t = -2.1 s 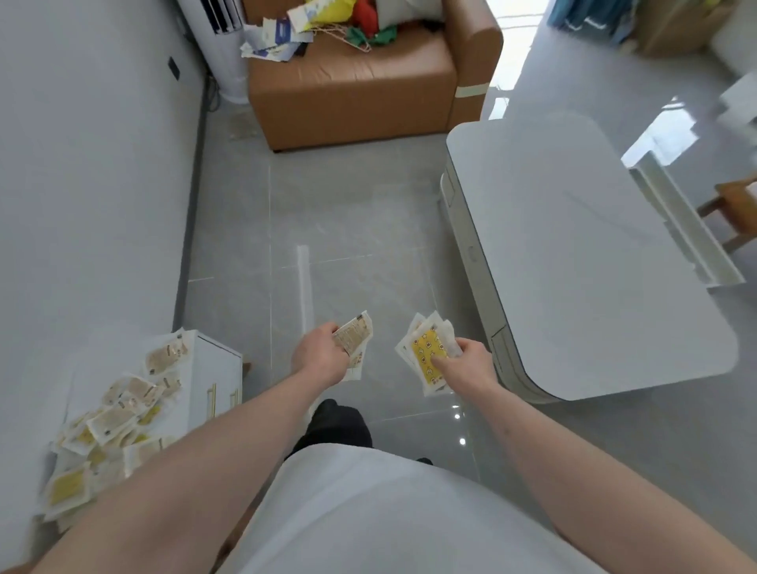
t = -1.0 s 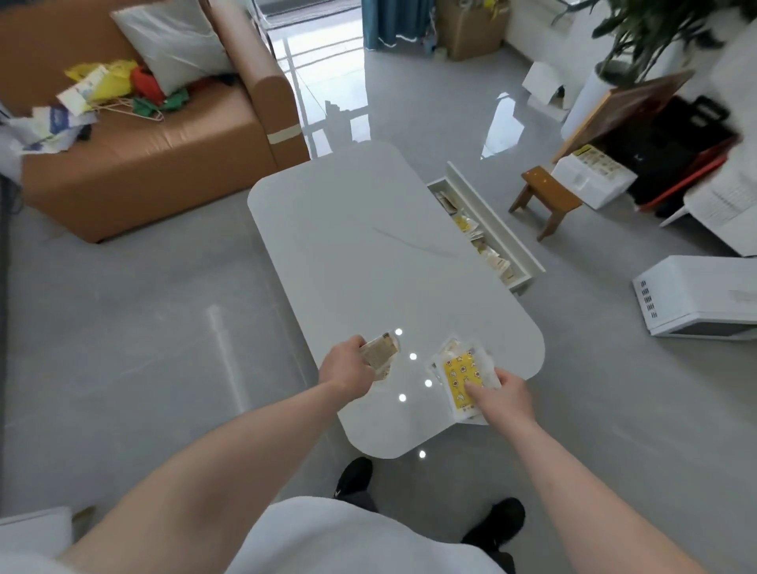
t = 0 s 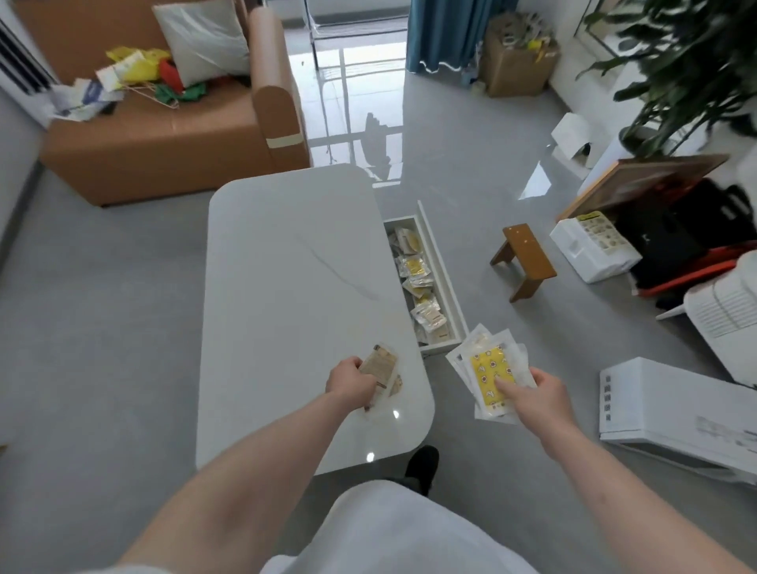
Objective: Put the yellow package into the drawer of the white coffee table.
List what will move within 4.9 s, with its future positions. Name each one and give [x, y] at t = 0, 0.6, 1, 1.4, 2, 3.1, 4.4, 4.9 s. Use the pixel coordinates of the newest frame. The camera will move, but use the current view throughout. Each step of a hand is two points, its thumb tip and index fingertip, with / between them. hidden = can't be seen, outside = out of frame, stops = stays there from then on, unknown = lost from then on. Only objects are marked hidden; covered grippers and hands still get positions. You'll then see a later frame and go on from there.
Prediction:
bunch of beige-backed packets: [380, 370] [453, 312] [460, 302] [444, 278] [435, 287] [434, 305] stops
bunch of yellow packets: [492, 373] [553, 287] [540, 262] [511, 237] [473, 252] [473, 268] [460, 276] [455, 274]
left hand: [364, 382]/[370, 376] [444, 315]/[444, 313] [457, 309]/[454, 306] [439, 282]/[437, 279] [432, 295]/[432, 292] [432, 311]/[435, 311] [448, 277]/[447, 284] [445, 270]/[440, 273]
right hand: [496, 379]/[500, 377] [557, 292]/[559, 288] [545, 264]/[546, 260] [515, 236]/[513, 233] [476, 252]/[475, 250] [474, 268]/[473, 265] [462, 276]/[460, 276] [459, 274]/[456, 275]

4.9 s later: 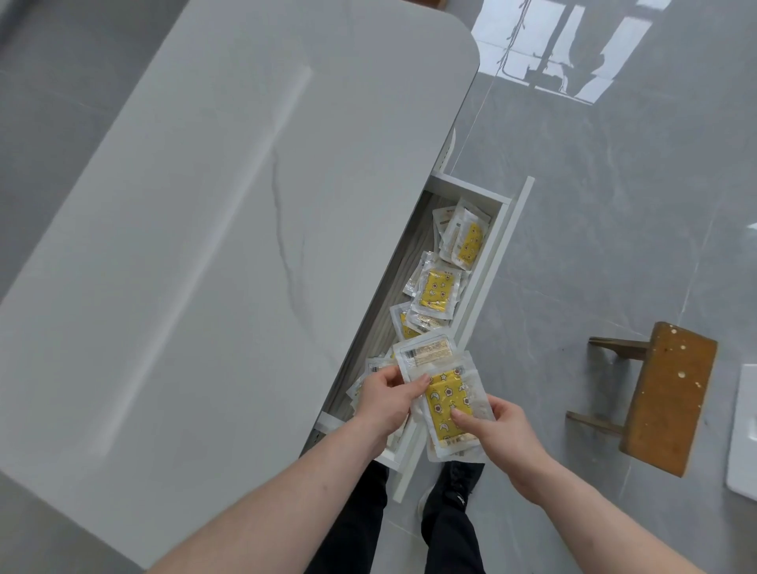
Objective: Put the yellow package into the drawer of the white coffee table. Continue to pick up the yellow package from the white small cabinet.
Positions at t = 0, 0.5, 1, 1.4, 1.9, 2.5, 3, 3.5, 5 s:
bunch of yellow packets: [445, 398] [431, 320] [440, 301] [438, 288] [442, 291] hidden hidden hidden hidden
beige-backed clear packet: hidden [471, 404] [508, 387] [498, 381] [491, 378] [435, 295] stops
left hand: [431, 377]/[424, 369] [416, 312]/[411, 308] [446, 292]/[428, 294] [413, 290]/[410, 292] [414, 310]/[416, 288] [339, 319]/[341, 267] [323, 388]/[335, 324] outside/[158, 547] outside
right hand: [449, 409]/[446, 399] [465, 388]/[467, 382] [510, 368]/[511, 362] [502, 363]/[502, 357] [499, 360]/[495, 353] [456, 301]/[473, 287] [469, 411]/[476, 344] outside/[429, 556] outside

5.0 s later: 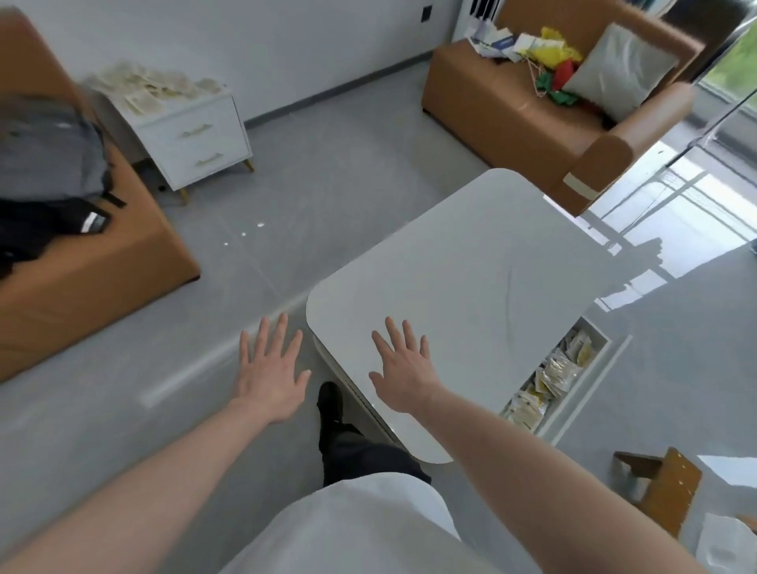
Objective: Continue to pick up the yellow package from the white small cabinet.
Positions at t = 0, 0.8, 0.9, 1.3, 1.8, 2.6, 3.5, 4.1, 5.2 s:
stack of beige-backed clear packets: [208, 85] [208, 85] [208, 85] [208, 85] [208, 85] [208, 85] [204, 85] [176, 61] [160, 74]
left hand: [307, 365]/[295, 327] [166, 191]/[150, 167] [150, 172]/[136, 150] [129, 114]/[123, 94] [124, 64]/[112, 49] [107, 49]/[100, 43] [140, 102]/[123, 104] [143, 95]/[137, 93] [131, 93]/[129, 91]
right hand: [374, 368]/[378, 329] [225, 181]/[225, 154] [211, 165]/[214, 139] [196, 114]/[203, 90] [202, 64]/[205, 47] [172, 41]/[182, 33] [205, 89]/[218, 81] [178, 66]/[177, 64] [165, 78]/[169, 74]

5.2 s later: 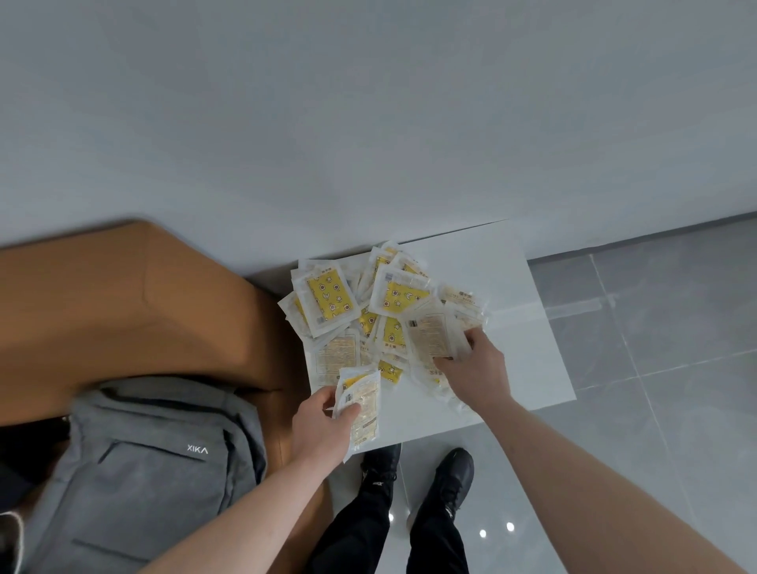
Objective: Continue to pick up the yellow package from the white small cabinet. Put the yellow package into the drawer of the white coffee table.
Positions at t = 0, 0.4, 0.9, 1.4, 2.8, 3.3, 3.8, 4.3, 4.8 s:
small bunch of yellow and beige packets: [360, 405] [347, 436] [453, 572] outside hidden hidden hidden hidden hidden
stack of beige-backed clear packets: [433, 337] [514, 427] outside outside hidden hidden hidden hidden hidden
left hand: [355, 404]/[352, 390] [340, 437]/[344, 434] outside/[436, 560] outside unknown
right hand: [440, 361]/[454, 346] [516, 465]/[529, 447] outside outside unknown

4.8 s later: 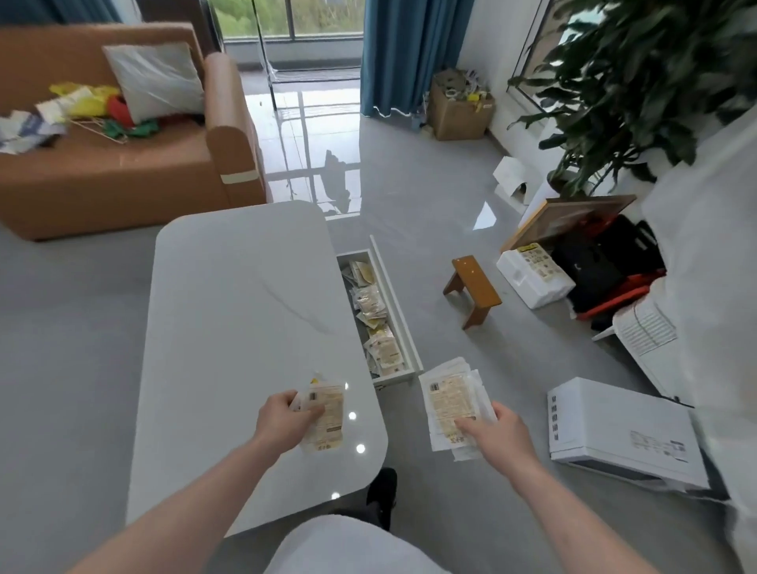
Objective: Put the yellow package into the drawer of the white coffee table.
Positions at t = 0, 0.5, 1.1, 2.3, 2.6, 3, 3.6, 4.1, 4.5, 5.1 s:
small bunch of yellow and beige packets: [324, 415] [406, 328] [413, 299] [390, 334] [391, 323] [394, 337] [397, 328] hidden hidden hidden
stack of beige-backed clear packets: [454, 407] [499, 331] [466, 283] [427, 312] [429, 311] [423, 307] [403, 309] [413, 314] [407, 306] [375, 281]
left hand: [321, 407]/[315, 410] [401, 329]/[393, 331] [410, 300]/[403, 309] [383, 339]/[379, 342] [387, 329]/[388, 328] [392, 338]/[376, 338] [391, 310]/[394, 311] [380, 336]/[383, 339] [357, 301]/[348, 289] [348, 320]/[320, 297]
right hand: [458, 422]/[463, 414] [503, 342]/[506, 335] [474, 289]/[472, 285] [431, 315]/[430, 312] [432, 314]/[431, 310] [426, 309]/[424, 307] [410, 311]/[403, 310] [419, 318]/[414, 314] [411, 310]/[407, 306] [382, 286]/[377, 281]

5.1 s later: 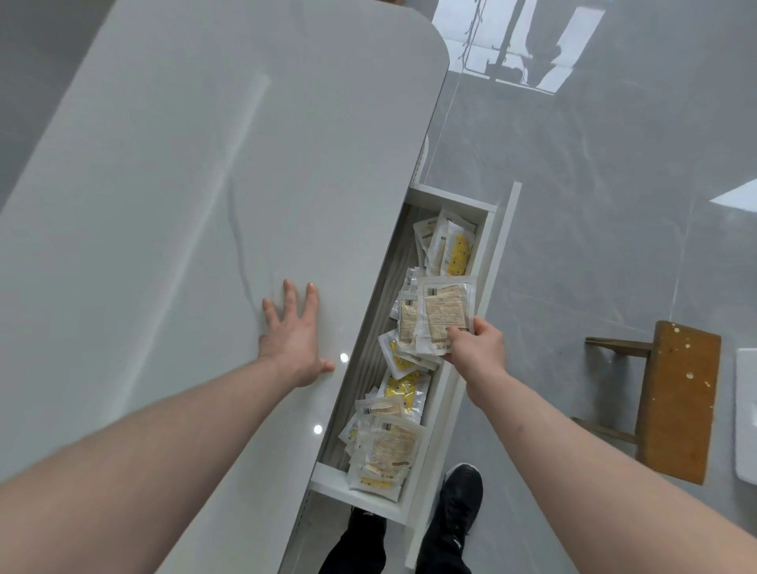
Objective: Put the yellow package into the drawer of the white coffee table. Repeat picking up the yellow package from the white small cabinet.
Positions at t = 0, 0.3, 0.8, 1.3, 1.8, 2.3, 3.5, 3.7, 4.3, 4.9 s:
stack of beige-backed clear packets: [445, 314] [442, 327] [420, 411] [388, 449] [375, 457] [375, 457] [375, 457] hidden hidden hidden
left hand: [334, 362]/[307, 282] [332, 363]/[308, 282] [331, 361]/[307, 281] [332, 361]/[307, 284] outside/[255, 495] outside unknown
right hand: [453, 332]/[446, 321] [459, 344]/[443, 344] [436, 429]/[424, 419] [394, 482]/[413, 452] outside/[432, 538] outside unknown

